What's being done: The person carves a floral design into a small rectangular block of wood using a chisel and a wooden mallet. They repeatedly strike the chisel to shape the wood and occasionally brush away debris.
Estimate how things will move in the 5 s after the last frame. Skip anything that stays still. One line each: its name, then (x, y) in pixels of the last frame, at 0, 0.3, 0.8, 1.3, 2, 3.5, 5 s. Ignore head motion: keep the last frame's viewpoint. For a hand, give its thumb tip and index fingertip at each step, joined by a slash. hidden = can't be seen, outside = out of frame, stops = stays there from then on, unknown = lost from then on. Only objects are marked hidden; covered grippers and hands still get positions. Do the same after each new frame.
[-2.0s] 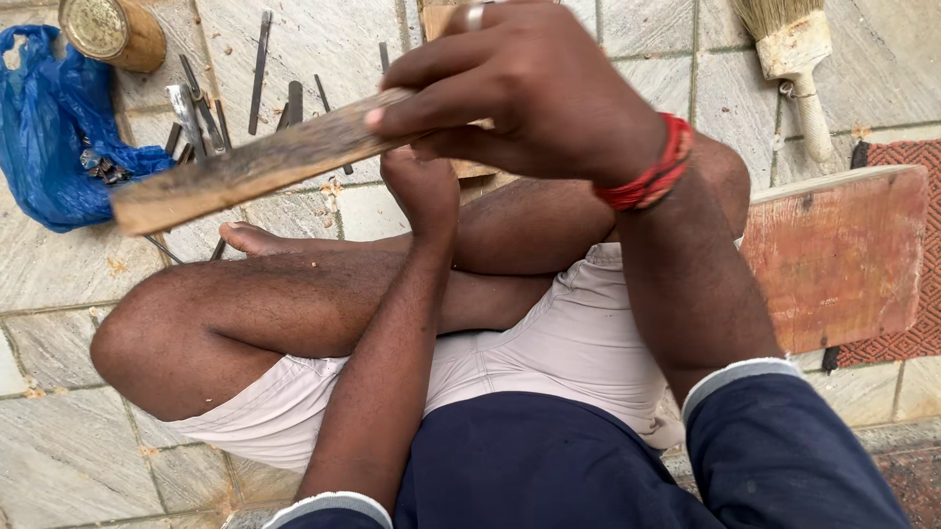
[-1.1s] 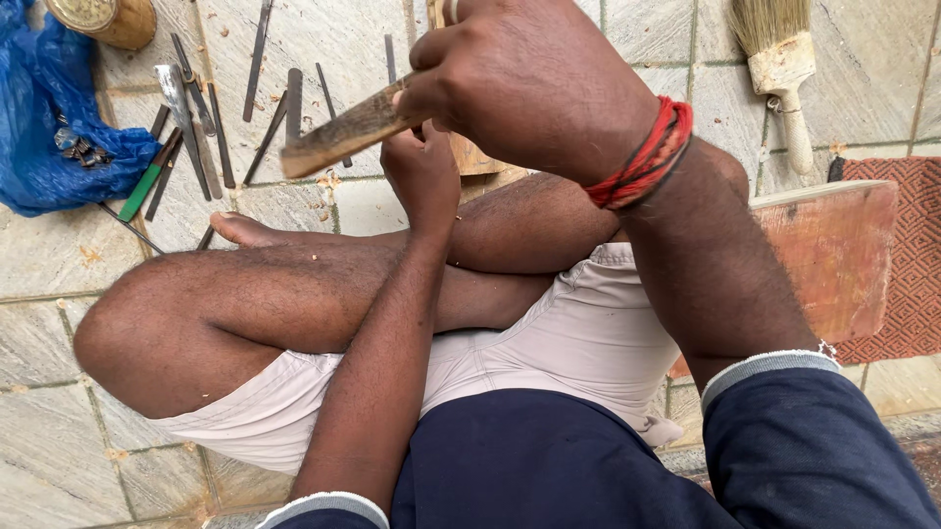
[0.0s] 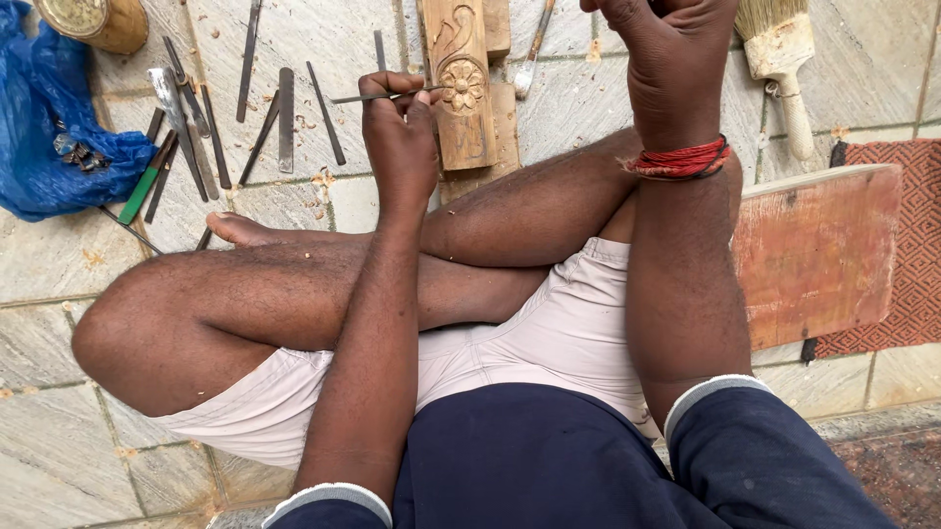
flat wooden mallet stick: (559, 41) (644, 12) (639, 19) (614, 28) (477, 27) (607, 31) (607, 40)
thin steel chisel: (388, 96) (401, 75) (426, 48) (428, 49) (438, 57) (396, 92) (406, 78)
left hand: (421, 91)/(410, 85) (432, 89)/(422, 71) (443, 87)/(449, 68) (447, 85)/(444, 70) (445, 92)/(441, 69) (427, 94)/(422, 89) (432, 94)/(433, 89)
right hand: outside outside outside/(580, 0) (564, 21)/(575, 42) (509, 74)/(512, 32) (564, 19)/(574, 32) (562, 24)/(565, 33)

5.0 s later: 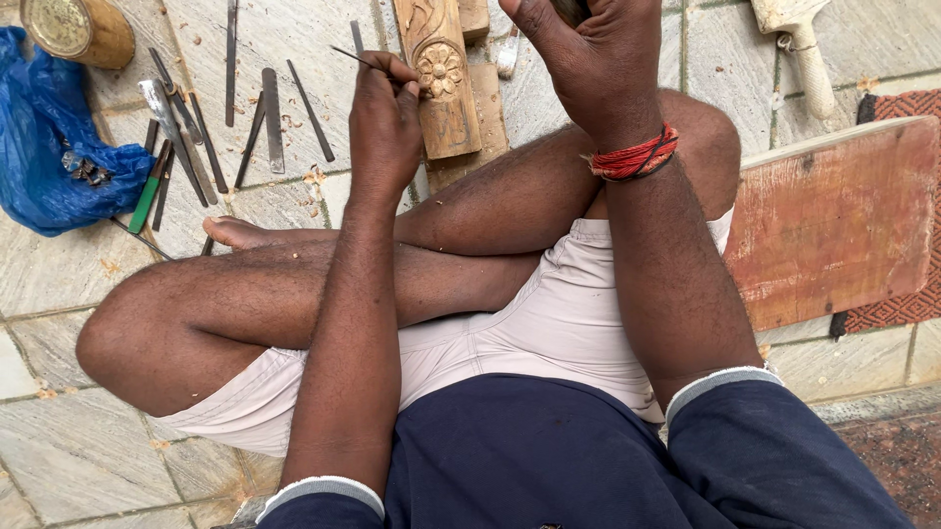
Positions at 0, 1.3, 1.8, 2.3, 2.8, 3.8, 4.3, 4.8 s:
flat wooden mallet stick: (569, 10) (506, 11) (545, 13) (453, 18) (277, 28) (555, 7) (590, 2) outside
thin steel chisel: (379, 68) (394, 62) (396, 74) (405, 75) (392, 77) (368, 80) (365, 93) (333, 84)
left hand: (409, 82)/(409, 77) (423, 85)/(419, 74) (417, 85)/(413, 77) (420, 89)/(417, 78) (425, 95)/(411, 74) (396, 86)/(387, 78) (397, 91)/(386, 82) (374, 74)/(364, 66)
right hand: outside/(523, 7) (507, 45)/(521, 32) (528, 36)/(544, 18) (513, 83)/(519, 15) (460, 107)/(450, 75) (523, 16)/(537, 10) outside outside

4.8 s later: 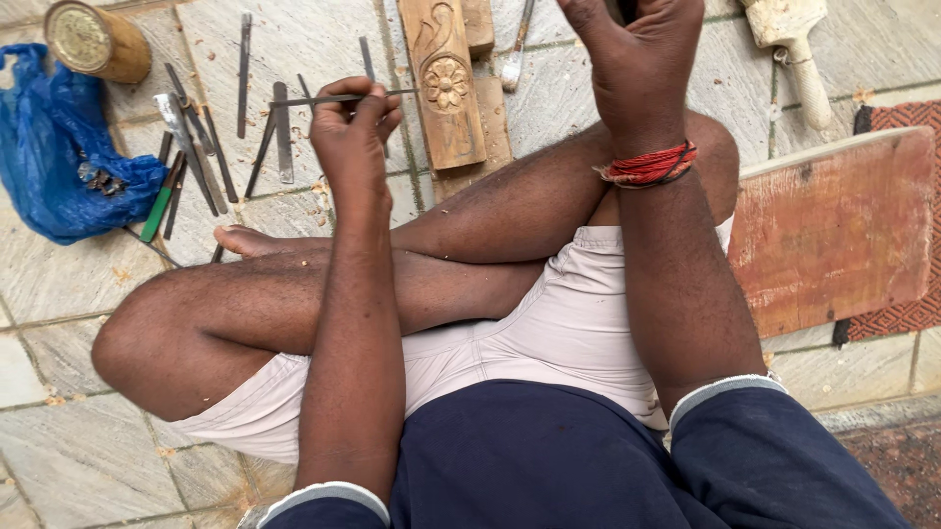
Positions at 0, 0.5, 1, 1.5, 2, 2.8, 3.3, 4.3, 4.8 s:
flat wooden mallet stick: (623, 10) outside outside outside outside outside outside outside outside
thin steel chisel: (341, 98) (400, 131) (410, 126) (422, 121) (422, 121) (422, 121) (422, 121) hidden hidden
dark steel gouge chisel: (260, 151) (260, 151) (260, 151) (260, 151) (260, 151) (260, 151) (260, 151) (340, 116) (402, 89)
slim tapered steel chisel: (310, 110) (310, 110) (310, 110) (310, 110) (310, 110) (362, 77) (330, 112) (359, 122) (359, 122)
left hand: (381, 88)/(371, 81) (382, 149)/(374, 145) (342, 139)/(320, 149) (262, 116)/(260, 124) (286, 120)/(278, 132) (393, 89)/(357, 62) (364, 126)/(352, 121) (325, 110)/(329, 90) (415, 92)/(417, 72)

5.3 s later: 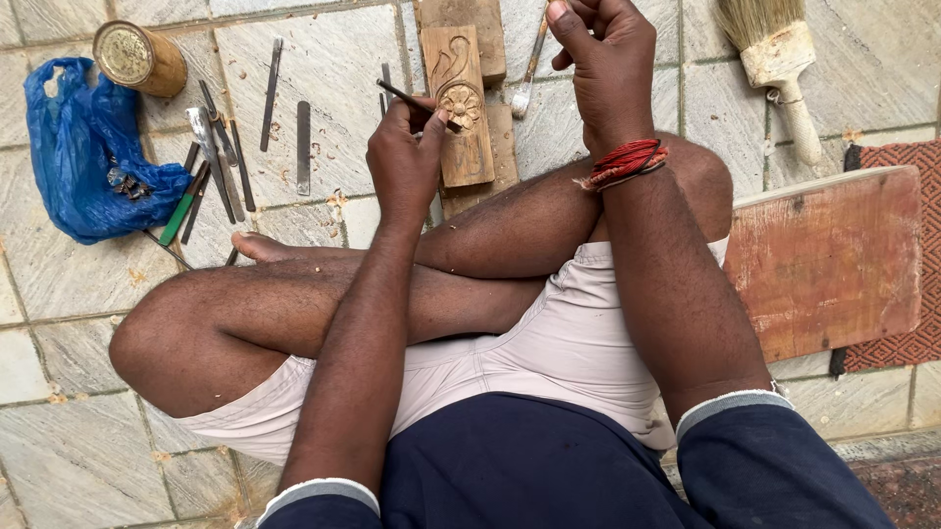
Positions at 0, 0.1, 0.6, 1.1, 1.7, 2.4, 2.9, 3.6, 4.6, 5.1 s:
flat wooden mallet stick: hidden hidden hidden hidden (383, 74) (369, 87) (365, 73) (568, 40) (590, 49) (576, 57)
dark steel gouge chisel: (418, 104) (408, 105) (417, 110) (425, 108) hidden hidden hidden (429, 105) (447, 82) (449, 83)
left hand: (438, 108)/(431, 105) (433, 112)/(429, 107) (440, 123)/(435, 116) (445, 118)/(443, 109) (451, 122)/(442, 95) (448, 127)/(442, 106) (450, 132)/(441, 113) (450, 119)/(450, 104) (458, 108)/(461, 94) (460, 107)/(464, 95)
right hand: (555, 7)/(555, 7) (556, 8)/(554, 8) (551, 10)/(552, 23) (546, 17)/(545, 35) (473, 157)/(468, 86) (457, 162)/(435, 93) (479, 167)/(461, 97) (575, 103)/(570, 44) (601, 100)/(594, 51) (579, 113)/(603, 51)

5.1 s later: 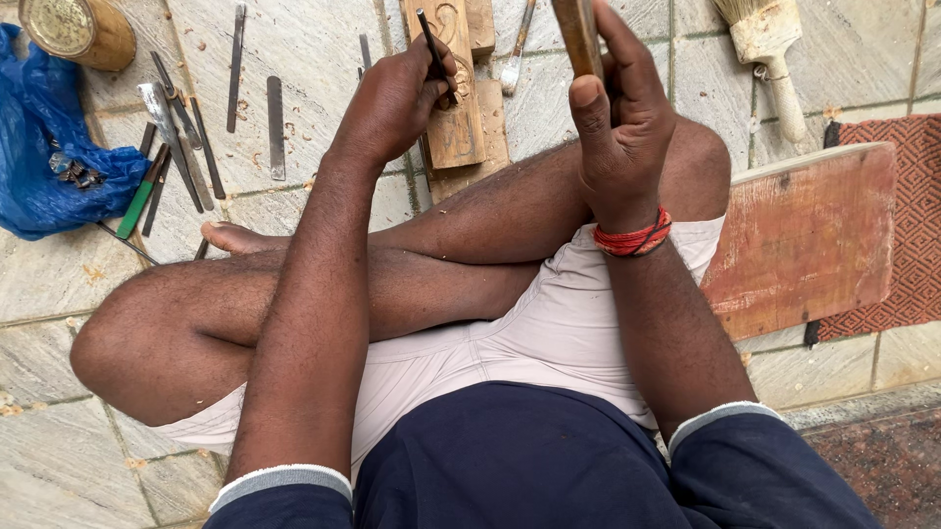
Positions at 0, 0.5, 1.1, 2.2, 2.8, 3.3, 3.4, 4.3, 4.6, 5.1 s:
flat wooden mallet stick: (576, 29) (568, 20) (627, 11) (563, 3) (451, 0) outside outside (601, 3) (403, 35) (391, 40)
dark steel gouge chisel: (435, 56) (443, 58) (440, 62) (450, 68) (448, 65) (433, 61) (414, 70) (421, 72) hidden hidden
right hand: (579, 91)/(604, 23) (533, 67)/(554, 9) (600, 83)/(592, 14) (548, 78)/(566, 4) (512, 97)/(545, 17) (562, 54)/outside (586, 39)/outside (597, 62)/outside (501, 121)/(490, 47) (494, 129)/(473, 56)

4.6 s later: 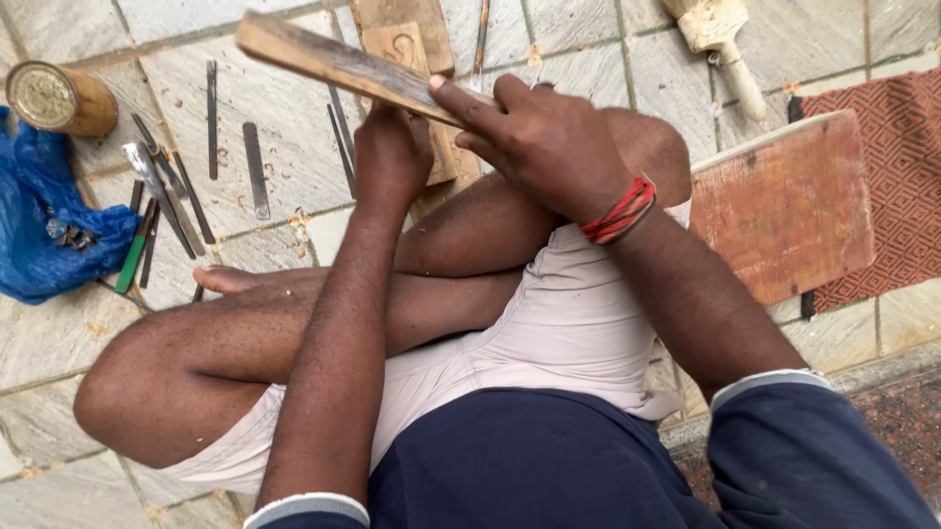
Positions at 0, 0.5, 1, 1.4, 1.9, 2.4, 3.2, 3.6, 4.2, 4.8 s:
flat wooden mallet stick: (360, 73) (349, 79) (327, 43) (436, 40) (409, 79) (411, 85) (501, 82) (507, 69) (475, 84) (398, 96)
dark steel gouge chisel: hidden hidden hidden (411, 106) (407, 105) (422, 107) (385, 106) stops
right hand: (464, 140)/(441, 74) (458, 148)/(426, 84) (463, 165)/(456, 94) (491, 143)/(489, 76) (512, 164)/(521, 130) (504, 196)/(501, 163) (566, 177)/(541, 126) (563, 177)/(555, 114) (536, 194)/(540, 125) (478, 169)/(466, 108)

